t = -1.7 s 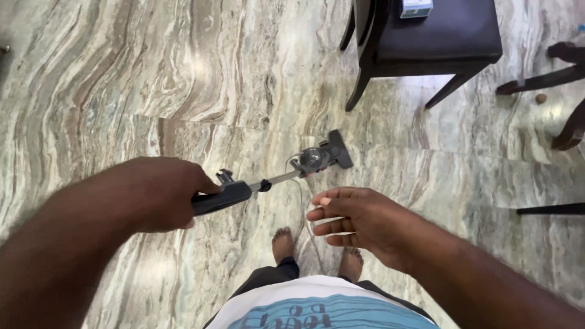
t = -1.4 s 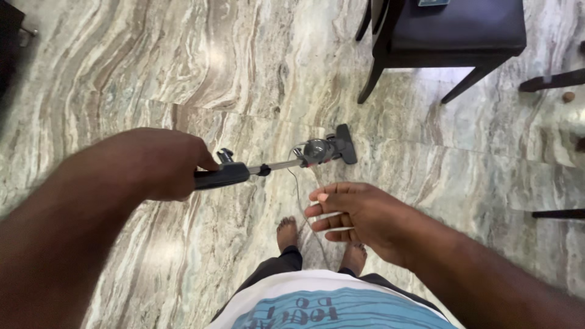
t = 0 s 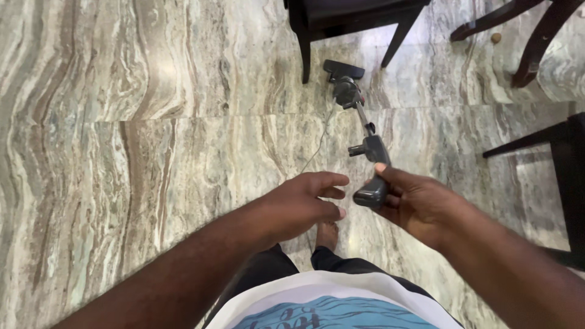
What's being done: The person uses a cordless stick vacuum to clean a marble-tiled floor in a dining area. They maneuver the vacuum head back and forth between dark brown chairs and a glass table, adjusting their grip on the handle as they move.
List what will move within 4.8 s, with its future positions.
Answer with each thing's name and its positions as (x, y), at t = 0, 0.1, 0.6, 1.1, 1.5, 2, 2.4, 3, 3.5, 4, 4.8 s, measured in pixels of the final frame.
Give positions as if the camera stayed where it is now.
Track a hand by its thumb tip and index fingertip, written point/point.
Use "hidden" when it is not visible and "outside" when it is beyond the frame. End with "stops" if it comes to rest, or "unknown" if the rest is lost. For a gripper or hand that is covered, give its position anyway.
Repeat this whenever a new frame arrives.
dark gray stick vacuum cleaner: (365, 122) (368, 124) (361, 156) (365, 146) (387, 118) (379, 118) (369, 147) (363, 124) (363, 104) (399, 112) (386, 109)
left hand: (344, 213)/(345, 181) (343, 209)/(343, 180) (364, 188)/(362, 166) (361, 194)/(368, 170) (381, 205)/(377, 187) (400, 170)/(381, 147) (379, 170)/(379, 179) (372, 156)/(368, 154) (372, 145)/(372, 153) (405, 125)/(405, 138) (396, 127)/(397, 134)
right hand: (382, 167)/(376, 178) (388, 168)/(387, 179) (379, 193)/(371, 216) (372, 188)/(357, 202) (409, 160)/(403, 165) (383, 162)/(383, 172) (376, 201)/(373, 222) (373, 172)/(372, 188) (390, 151)/(379, 161) (452, 161)/(438, 180) (417, 160)/(388, 165)

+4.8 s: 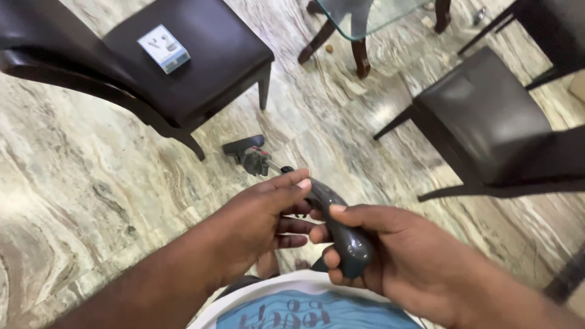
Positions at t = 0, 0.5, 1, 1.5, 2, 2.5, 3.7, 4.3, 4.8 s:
dark gray stick vacuum cleaner: (288, 172) (254, 141) (269, 143) (294, 166) (257, 158) (251, 158) (238, 167) (224, 154) (201, 189)
left hand: (305, 182)/(308, 176) (281, 170)/(284, 163) (278, 188)/(277, 178) (317, 223)/(311, 180) (284, 204)/(272, 170) (285, 213)/(267, 179) (227, 166)/(250, 176) (228, 190)/(233, 171) (133, 281)/(149, 245)
right hand: (339, 209)/(317, 220) (286, 179)/(272, 189) (311, 183)/(308, 204) (361, 231)/(370, 221) (302, 226)/(303, 184) (301, 226)/(304, 198) (243, 192)/(217, 228) (221, 215)/(209, 246) (198, 228)/(194, 237)

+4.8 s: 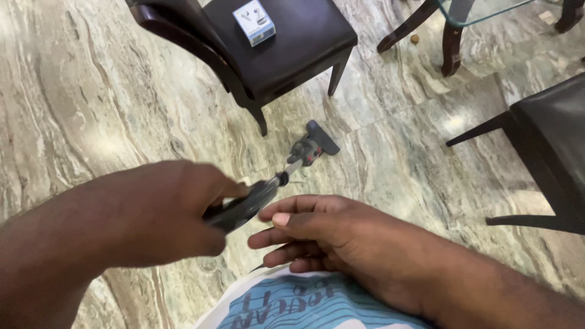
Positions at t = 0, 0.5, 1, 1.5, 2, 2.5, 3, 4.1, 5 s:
dark gray stick vacuum cleaner: (282, 177) (302, 176) (364, 153) (363, 149) (348, 180) (375, 172) (415, 144) (384, 180) (416, 123)
left hand: (218, 250)/(230, 220) (244, 247)/(255, 221) (343, 211)/(339, 198) (324, 203)/(316, 191) (305, 254)/(271, 235) (329, 248)/(307, 232) (372, 205)/(360, 199) (360, 230)/(330, 207) (377, 189)/(371, 174)
right hand: (280, 215)/(268, 221) (304, 216)/(293, 212) (361, 180)/(345, 189) (340, 190)/(335, 177) (326, 238)/(289, 208) (356, 228)/(318, 200) (388, 191)/(369, 174) (364, 203)/(329, 178) (385, 162)/(375, 159)

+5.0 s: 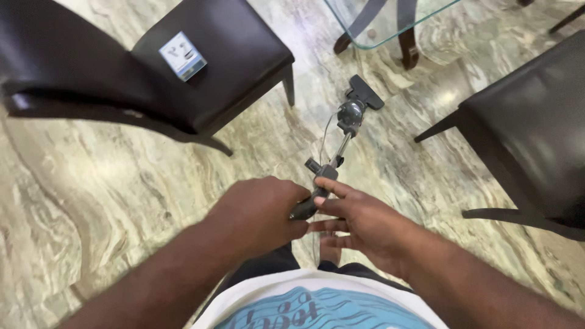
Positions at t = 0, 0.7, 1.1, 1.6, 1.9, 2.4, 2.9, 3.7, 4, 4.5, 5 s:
dark gray stick vacuum cleaner: (342, 151) (330, 128) (277, 124) (303, 111) (349, 101) (350, 85) (271, 101) (342, 116) (379, 119) (378, 122) (350, 122)
left hand: (304, 230)/(301, 210) (271, 197)/(281, 178) (201, 191)/(212, 171) (237, 170)/(246, 154) (301, 156)/(303, 143) (300, 132)/(293, 121) (236, 123)/(222, 114) (301, 164)/(288, 145) (327, 170)/(321, 149) (331, 175)/(315, 164) (352, 162)/(315, 161)
right hand: (315, 197)/(317, 185) (307, 171)/(304, 162) (269, 166)/(257, 158) (287, 154)/(280, 148) (319, 143)/(317, 137) (317, 126)/(321, 123) (251, 130)/(250, 110) (316, 147)/(312, 143) (360, 156)/(344, 152) (349, 162)/(331, 151) (343, 172)/(310, 151)

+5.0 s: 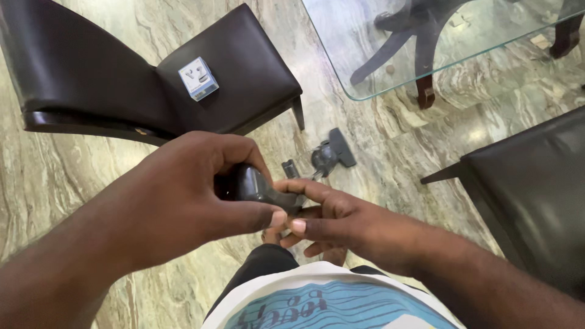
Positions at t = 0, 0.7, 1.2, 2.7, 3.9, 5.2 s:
dark gray stick vacuum cleaner: (297, 177) (324, 179) (341, 185) (348, 178) (391, 159) (455, 219)
left hand: (288, 218)/(261, 209) (293, 232)/(287, 203) (300, 259)/(287, 229) (314, 248)/(284, 243) (389, 218)/(383, 235) (491, 276)/(483, 243)
right hand: (293, 220)/(279, 189) (311, 210)/(291, 204) (311, 226)/(291, 220) (326, 215)/(305, 213) (370, 186)/(368, 178) (523, 317)/(521, 270)

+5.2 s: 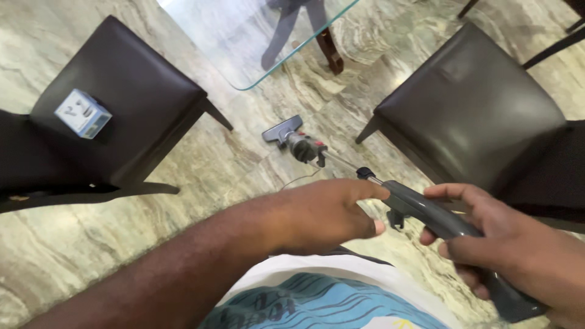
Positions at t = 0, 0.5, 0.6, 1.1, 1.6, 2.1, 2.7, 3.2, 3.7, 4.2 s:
dark gray stick vacuum cleaner: (367, 175) (346, 185) (330, 170) (282, 146) (303, 149) (321, 173) (276, 133) (307, 141) (375, 178) (322, 172)
left hand: (387, 230)/(385, 195) (389, 238)/(389, 204) (365, 221)/(366, 204) (324, 189)/(318, 169) (372, 191)/(346, 158) (354, 192)/(349, 161) (306, 169)/(299, 151) (318, 187)/(304, 171) (370, 200)/(355, 166) (362, 193)/(360, 163)
right hand: (437, 250)/(433, 204) (414, 267)/(398, 207) (390, 249)/(378, 195) (312, 191)/(314, 167) (357, 194)/(346, 176) (373, 209)/(380, 194) (305, 170)/(303, 160) (345, 188)/(355, 168) (499, 241)/(453, 179) (398, 241)/(391, 181)

